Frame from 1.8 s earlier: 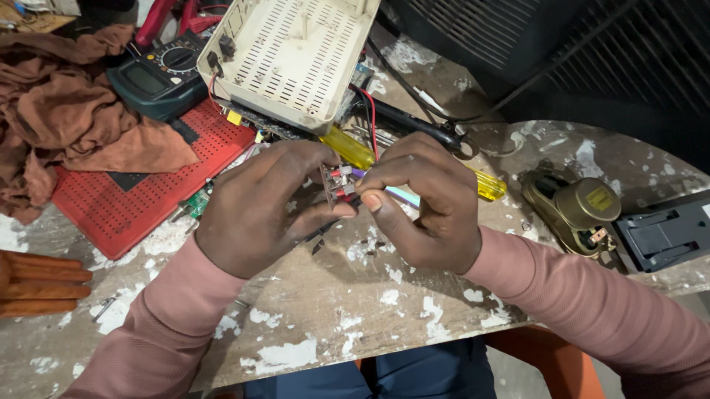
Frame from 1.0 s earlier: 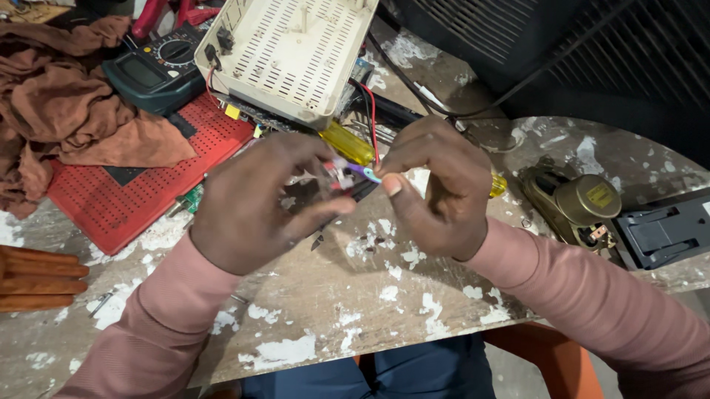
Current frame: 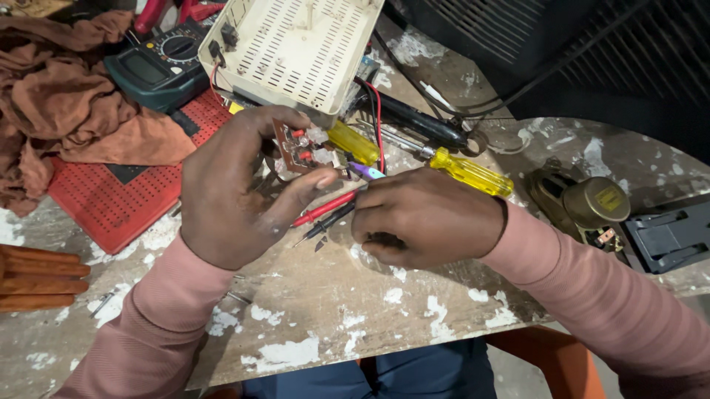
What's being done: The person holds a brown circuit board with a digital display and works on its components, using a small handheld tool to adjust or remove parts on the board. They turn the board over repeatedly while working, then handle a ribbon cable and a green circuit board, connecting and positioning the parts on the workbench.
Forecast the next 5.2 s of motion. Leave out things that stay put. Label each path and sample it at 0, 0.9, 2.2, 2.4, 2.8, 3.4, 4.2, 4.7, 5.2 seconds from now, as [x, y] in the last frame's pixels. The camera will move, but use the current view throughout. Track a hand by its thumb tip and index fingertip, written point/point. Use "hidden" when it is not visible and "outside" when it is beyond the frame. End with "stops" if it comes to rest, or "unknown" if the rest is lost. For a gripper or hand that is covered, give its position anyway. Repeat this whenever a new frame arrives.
brown circuit board with digital display: [302, 149] [344, 185] [349, 197] stops
left hand: [333, 172]/[296, 119] [360, 211]/[337, 156] [369, 224]/[343, 169] [368, 227]/[343, 170] [368, 228]/[349, 170] [365, 226]/[346, 168] stops
right hand: [372, 250]/[368, 240] [367, 191]/[369, 169] [362, 202]/[371, 180] [359, 200]/[372, 178] [355, 200]/[373, 175] [366, 196]/[379, 177] [365, 188]/[377, 175] [364, 189]/[371, 175] [364, 189]/[370, 175]

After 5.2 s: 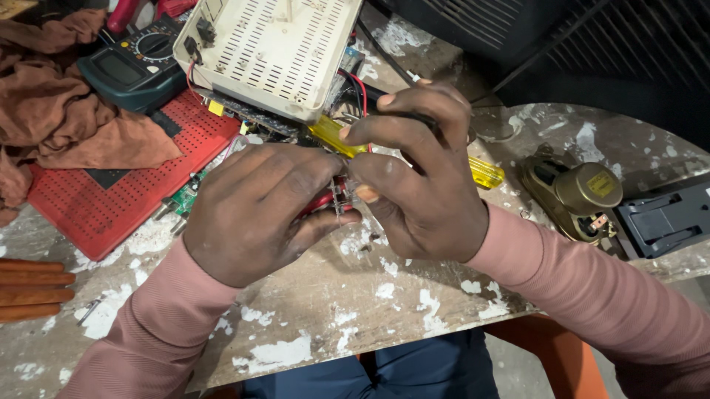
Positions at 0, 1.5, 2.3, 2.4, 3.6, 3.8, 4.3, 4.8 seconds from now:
right hand: [351, 185]/[356, 170] [365, 191]/[374, 167] [356, 190]/[368, 174] [351, 182]/[363, 169] [365, 182]/[372, 176] [357, 184]/[372, 174] [350, 182]/[360, 175] [356, 186]/[366, 167]

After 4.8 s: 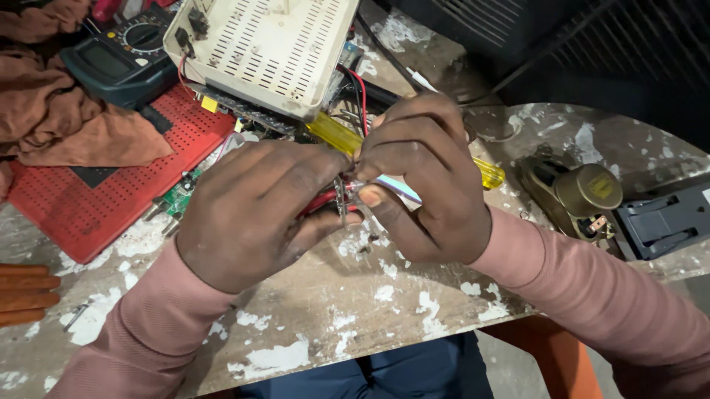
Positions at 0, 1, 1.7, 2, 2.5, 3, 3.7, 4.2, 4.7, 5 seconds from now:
brown circuit board with digital display: [343, 196] [339, 190] [305, 152] [312, 155] [332, 174] [333, 175] [334, 175] stops
small translucent button cap: hidden hidden hidden [347, 248] [359, 176] [353, 181] stops
left hand: [353, 223]/[333, 161] [352, 220]/[332, 157] [338, 186]/[297, 104] [340, 189]/[302, 107] [352, 205]/[319, 131] [353, 207]/[319, 128] [356, 206]/[321, 131] [355, 207]/[323, 132] [354, 206]/[324, 135] [354, 207]/[326, 138]
right hand: [356, 187]/[366, 167] [352, 182]/[360, 165] [373, 270]/[365, 248] [355, 258]/[357, 242] [357, 186]/[363, 160] [354, 194]/[358, 166] [357, 191]/[362, 169] [361, 190]/[360, 170] [353, 191]/[360, 170] [360, 195]/[369, 171]

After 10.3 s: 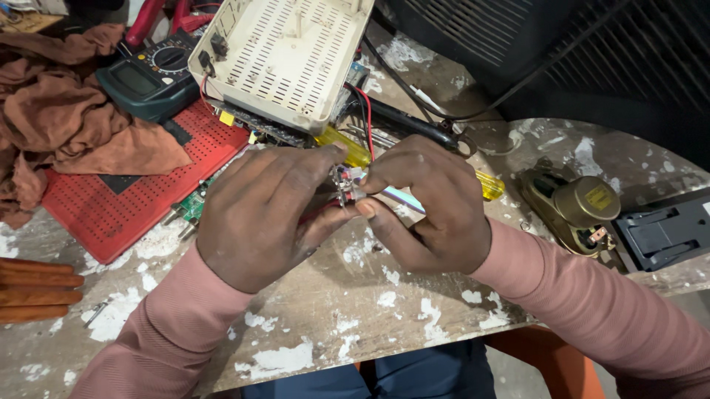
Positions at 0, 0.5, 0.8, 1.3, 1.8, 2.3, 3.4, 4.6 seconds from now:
brown circuit board with digital display: [343, 185] [340, 185] [340, 185] [342, 186] [339, 184] [340, 184] [341, 184] [323, 188]
left hand: [357, 211]/[333, 149] [354, 212]/[332, 149] [356, 210]/[331, 148] [357, 211]/[331, 149] [355, 210]/[328, 149] [354, 210]/[330, 151] [354, 210]/[329, 148] [345, 212]/[307, 163]

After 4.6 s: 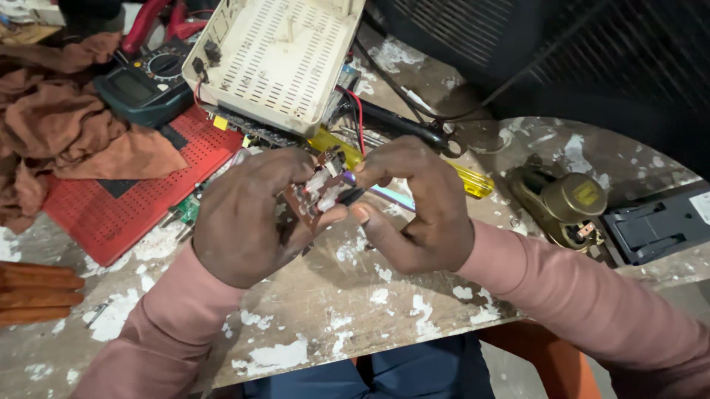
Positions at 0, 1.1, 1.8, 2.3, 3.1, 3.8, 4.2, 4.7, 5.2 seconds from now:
brown circuit board with digital display: [316, 188] [323, 187] [326, 190] [332, 182] [335, 190] [333, 193] stops
left hand: [339, 211]/[299, 164] [341, 220]/[296, 181] [327, 215]/[305, 191] [330, 208]/[313, 170] [326, 213]/[318, 162] [328, 214]/[322, 169] [330, 225]/[326, 183] [329, 232]/[330, 202] [327, 223]/[326, 192]
right hand: [362, 203]/[368, 172] [356, 215]/[363, 186] [334, 238]/[346, 210] [340, 215]/[355, 191] [349, 217]/[354, 195] [356, 197]/[358, 181] [363, 189]/[367, 186] [363, 192]/[366, 190] [361, 192]/[363, 191]

